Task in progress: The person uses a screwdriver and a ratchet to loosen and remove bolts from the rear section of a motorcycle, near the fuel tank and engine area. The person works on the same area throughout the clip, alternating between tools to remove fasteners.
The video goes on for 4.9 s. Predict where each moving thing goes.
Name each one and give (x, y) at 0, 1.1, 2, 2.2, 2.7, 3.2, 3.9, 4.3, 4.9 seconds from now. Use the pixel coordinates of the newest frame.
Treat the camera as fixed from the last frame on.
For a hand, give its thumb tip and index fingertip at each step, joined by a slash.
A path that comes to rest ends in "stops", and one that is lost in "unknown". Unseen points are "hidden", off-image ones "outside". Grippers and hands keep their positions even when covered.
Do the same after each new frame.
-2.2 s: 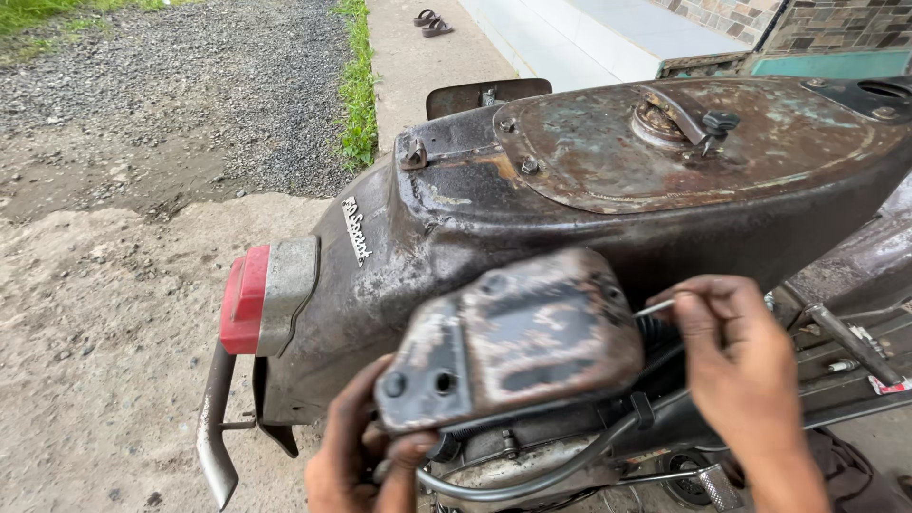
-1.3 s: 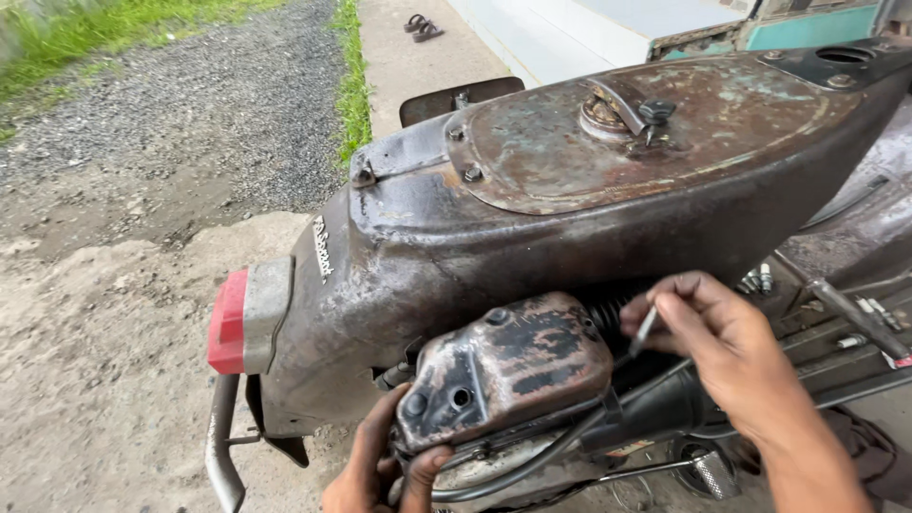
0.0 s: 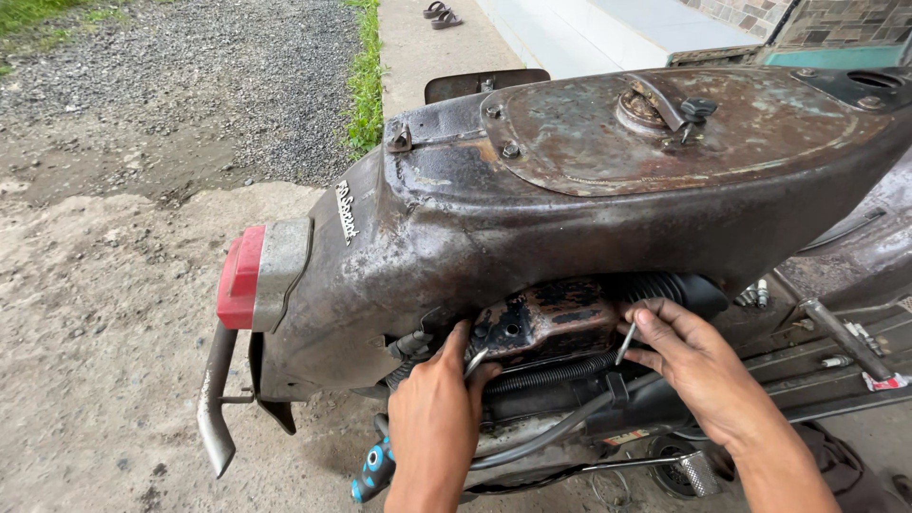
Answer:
worn metal carburetor cover: (546, 321) (535, 327) (537, 328) (538, 329) (536, 325) (532, 323) (528, 328) stops
long silver bolt: (626, 342) (608, 360) (604, 363) (609, 361) (610, 294) hidden hidden hidden hidden
blue and black handled screwdriver: (376, 467) (354, 455) (357, 459) (356, 462) (401, 455) (424, 436) (426, 441) stops
left hand: (494, 368)/(465, 327) (467, 373)/(457, 330) (480, 373)/(467, 335) (475, 367)/(466, 344) (535, 380)/(528, 332) (562, 367)/(550, 325) (569, 380)/(551, 331) (568, 382)/(551, 331) (569, 388)/(551, 332)
right hand: (641, 316)/(629, 319) (624, 333)/(606, 325) (618, 334)/(601, 333) (621, 332)/(607, 331) (625, 290)/(623, 284) (614, 298)/(602, 288) (597, 303)/(590, 296) stops

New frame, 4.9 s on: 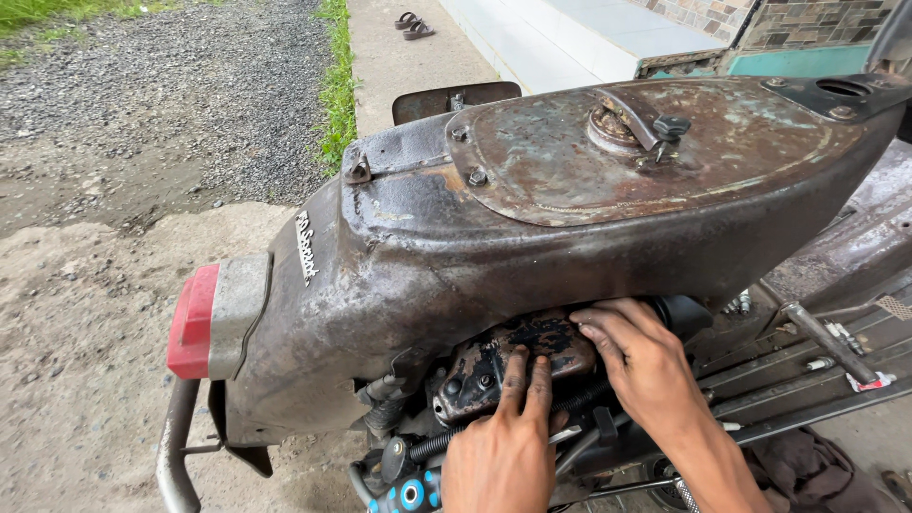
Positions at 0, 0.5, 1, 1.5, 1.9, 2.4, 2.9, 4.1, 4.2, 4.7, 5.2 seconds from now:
worn metal carburetor cover: (516, 362) (540, 352) stops
long silver bolt: hidden (455, 391) (434, 413) (437, 414) (439, 415) (438, 415) (437, 416) (437, 418) (436, 419) hidden hidden
blue and black handled screwdriver: (415, 493) outside outside outside outside outside outside outside outside outside outside
left hand: (561, 420)/(540, 360) (403, 446)/(409, 406) (408, 489)/(442, 424) (402, 488)/(448, 426) (404, 490)/(446, 427) (410, 484)/(453, 427) (414, 481)/(452, 433) (416, 479)/(439, 446) (409, 482)/(439, 447) (405, 463)/(419, 438) (411, 467)/(424, 431)
right hand: (589, 329)/(575, 316) (474, 393)/(461, 374) (431, 403)/(424, 394) (438, 408)/(435, 407) (441, 414)/(438, 407) (438, 421)/(439, 410) (433, 422)/(436, 411) (438, 419)/(428, 409) (435, 416)/(426, 406) (450, 424)/(434, 414) (441, 420)/(451, 410)

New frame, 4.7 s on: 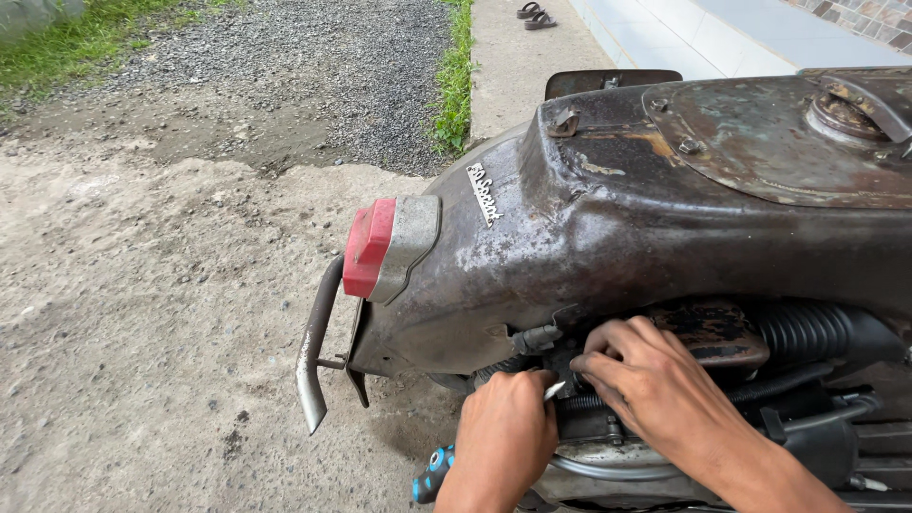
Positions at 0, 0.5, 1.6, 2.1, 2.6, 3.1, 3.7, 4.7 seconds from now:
blue and black handled screwdriver: (436, 470) (436, 477) (442, 468) (441, 468) (447, 447) stops
left hand: (541, 408)/(552, 390) (547, 412)/(558, 385) (548, 408)/(564, 387) (549, 405)/(562, 382) (542, 404)/(557, 387) (538, 407)/(554, 397) (542, 408)/(552, 401) (546, 411)/(570, 384)

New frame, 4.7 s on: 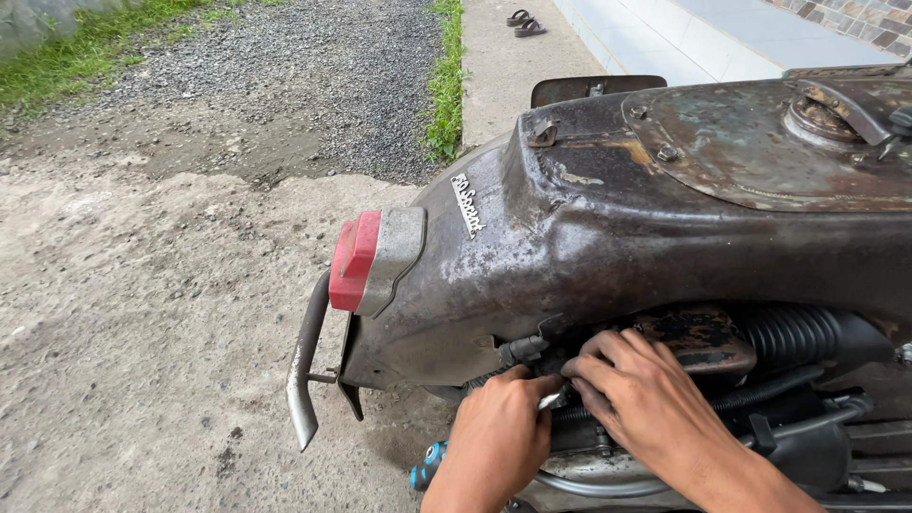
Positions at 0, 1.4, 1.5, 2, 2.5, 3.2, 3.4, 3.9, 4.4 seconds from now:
right hand: (576, 388)/(570, 375) (574, 388)/(568, 373) (575, 389)/(573, 377) (575, 386)/(575, 375) (578, 383)/(578, 371) (577, 387)/(579, 381) (582, 390)/(578, 385) stops

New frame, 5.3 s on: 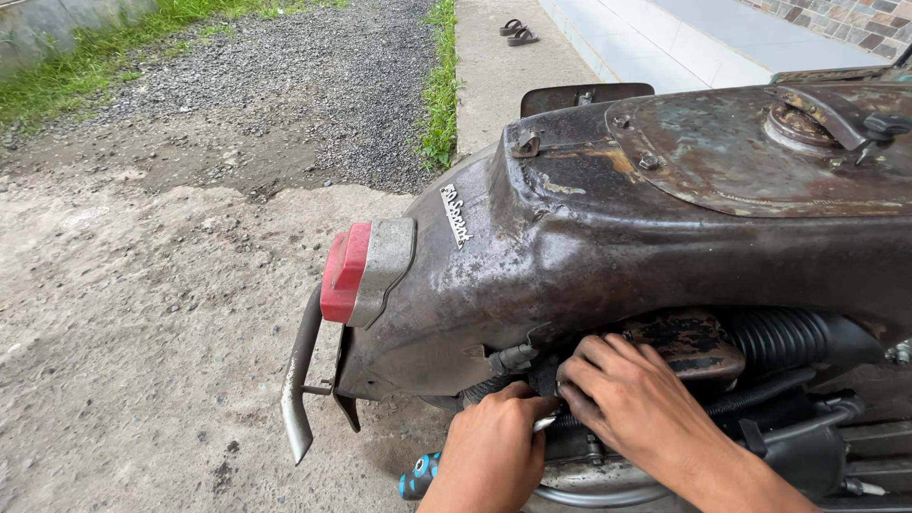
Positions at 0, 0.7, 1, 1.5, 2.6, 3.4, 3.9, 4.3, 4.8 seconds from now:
left hand: (528, 440)/(557, 414) (529, 440)/(552, 421) (529, 433)/(558, 404) (527, 434)/(560, 391) stops

